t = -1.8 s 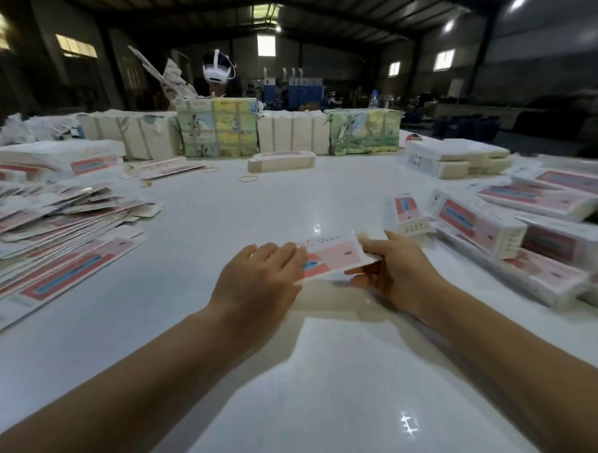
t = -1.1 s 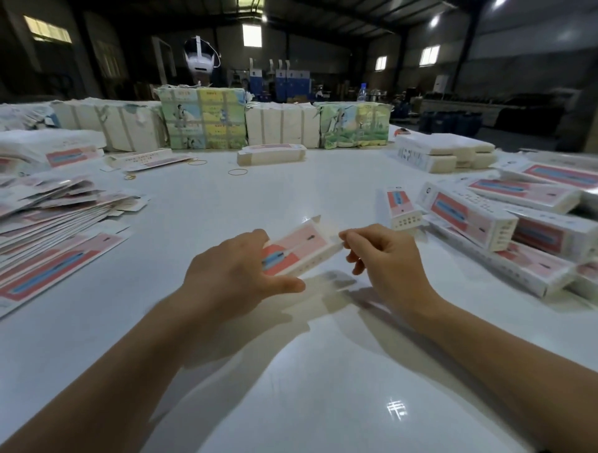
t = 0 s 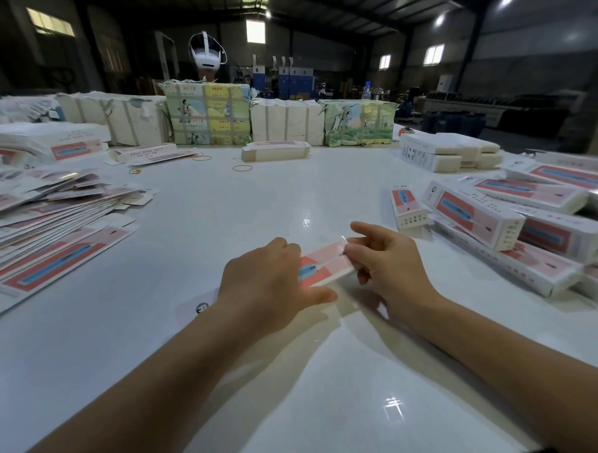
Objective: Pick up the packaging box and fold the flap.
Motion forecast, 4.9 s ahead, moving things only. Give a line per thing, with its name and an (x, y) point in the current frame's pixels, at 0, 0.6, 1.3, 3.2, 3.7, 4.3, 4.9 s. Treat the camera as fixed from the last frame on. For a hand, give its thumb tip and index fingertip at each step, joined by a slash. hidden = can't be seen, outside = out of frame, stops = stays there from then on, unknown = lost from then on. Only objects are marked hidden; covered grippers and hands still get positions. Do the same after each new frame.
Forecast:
pink and white packaging box: (273, 280) (281, 271) (278, 267) (290, 245) (567, 127) hidden hidden
left hand: (337, 287)/(301, 261) (337, 280)/(301, 256) (328, 271)/(297, 231) (315, 275)/(291, 223) unknown
right hand: (346, 244)/(348, 222) (340, 244)/(337, 237) (351, 233)/(337, 227) (323, 269)/(316, 218) outside (435, 165)/(425, 149) (339, 261)/(327, 253)

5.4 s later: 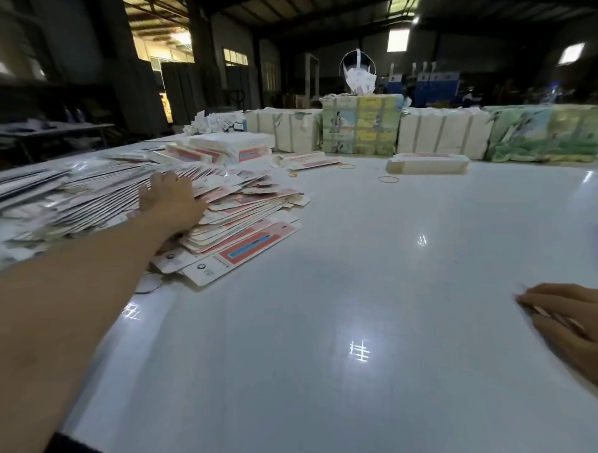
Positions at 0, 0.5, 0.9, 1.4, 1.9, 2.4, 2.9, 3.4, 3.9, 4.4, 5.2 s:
pink and white packaging box: hidden (187, 197) (353, 212) (463, 311) (442, 290) (441, 290) (428, 304) (440, 298) (436, 305) (450, 300) (438, 304)
left hand: (200, 200)/(181, 184) (173, 206)/(171, 204) (364, 221)/(380, 207) (551, 361)/(526, 267) (525, 326)/(484, 273) (536, 318)/(477, 279) (532, 347)/(487, 280) (545, 328)/(489, 272) (554, 333)/(492, 281) (524, 343)/(485, 277) (519, 333)/(474, 282)

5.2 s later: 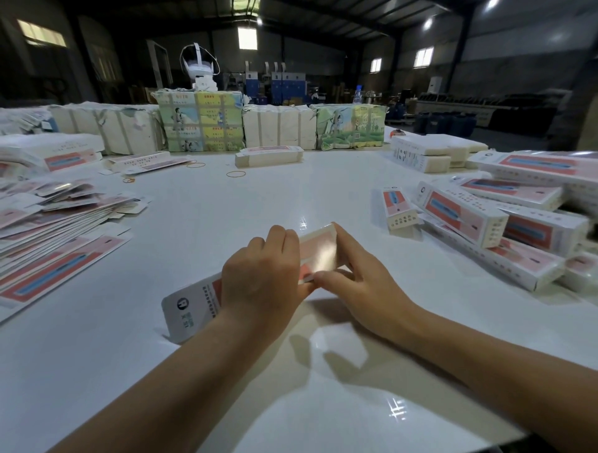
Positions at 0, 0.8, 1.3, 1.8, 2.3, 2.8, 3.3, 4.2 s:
pink and white packaging box: (257, 278) (242, 282) (558, 87) (576, 145) stops
pink and white packaging box: hidden hidden hidden hidden hidden hidden outside (276, 267)
left hand: (312, 283)/(279, 253) (307, 295)/(276, 258) unknown
right hand: (310, 268)/(308, 249) (317, 286)/(307, 233) outside outside (329, 262)/(323, 262) (330, 275)/(321, 271) (325, 269)/(316, 266) (336, 254)/(330, 236)

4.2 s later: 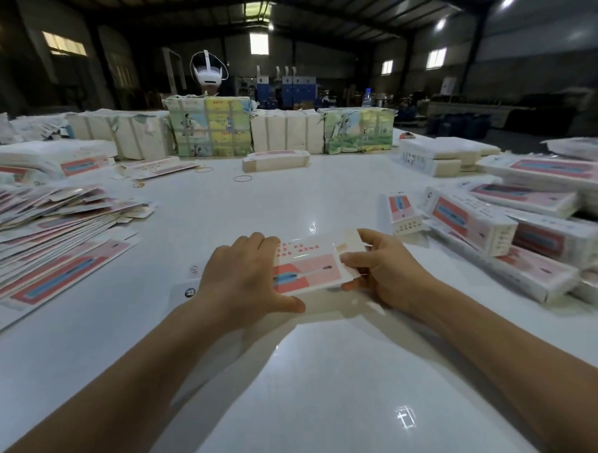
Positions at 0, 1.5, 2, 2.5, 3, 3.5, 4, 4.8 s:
pink and white packaging box: (276, 274) (266, 257) (266, 259) (273, 260) (263, 262) (251, 276) (252, 272) (247, 285)
left hand: (306, 304)/(283, 242) (306, 271)/(273, 235) (300, 278)/(274, 236) (308, 277)/(280, 235) (278, 275)/(282, 230) (317, 267)/(282, 241) (315, 276)/(281, 237) (299, 265)/(282, 246)
right hand: (337, 261)/(331, 243) (341, 252)/(326, 217) (329, 251)/(360, 190) (335, 246)/(326, 220) (306, 265)/(341, 198) (310, 246)/(310, 217) (331, 249)/(323, 219) (287, 299)/(318, 216)

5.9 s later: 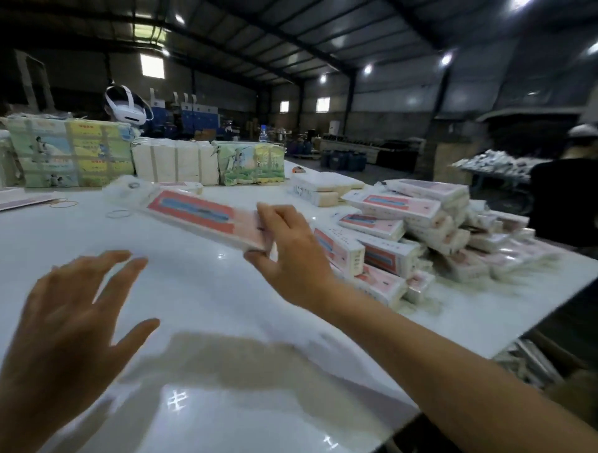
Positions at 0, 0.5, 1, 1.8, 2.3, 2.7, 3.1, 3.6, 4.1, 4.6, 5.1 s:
pink and white packaging box: (196, 213) (475, 163) hidden hidden hidden hidden hidden hidden hidden hidden hidden
pink and white packaging box: hidden hidden hidden hidden hidden hidden (58, 257) (160, 320) (151, 300) (139, 312) (141, 318)
right hand: (247, 250)/(259, 203) (489, 176)/(492, 171) (414, 130)/(413, 113) (229, 325)/(216, 316) unknown

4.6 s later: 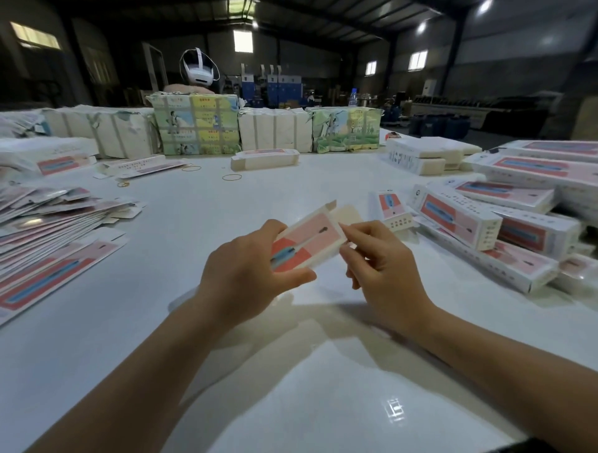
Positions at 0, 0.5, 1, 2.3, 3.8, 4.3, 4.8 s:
pink and white packaging box: (273, 258) (273, 263) (276, 261) (277, 266) (260, 279) (572, 61) outside
left hand: (315, 275)/(291, 233) (316, 282)/(294, 234) (327, 273)/(297, 231) (311, 285)/(292, 232) (307, 294)/(297, 245) unknown
right hand: (342, 242)/(330, 218) (346, 254)/(348, 200) (344, 243)/(336, 211) (354, 235)/(344, 212) (319, 288)/(305, 245) outside outside

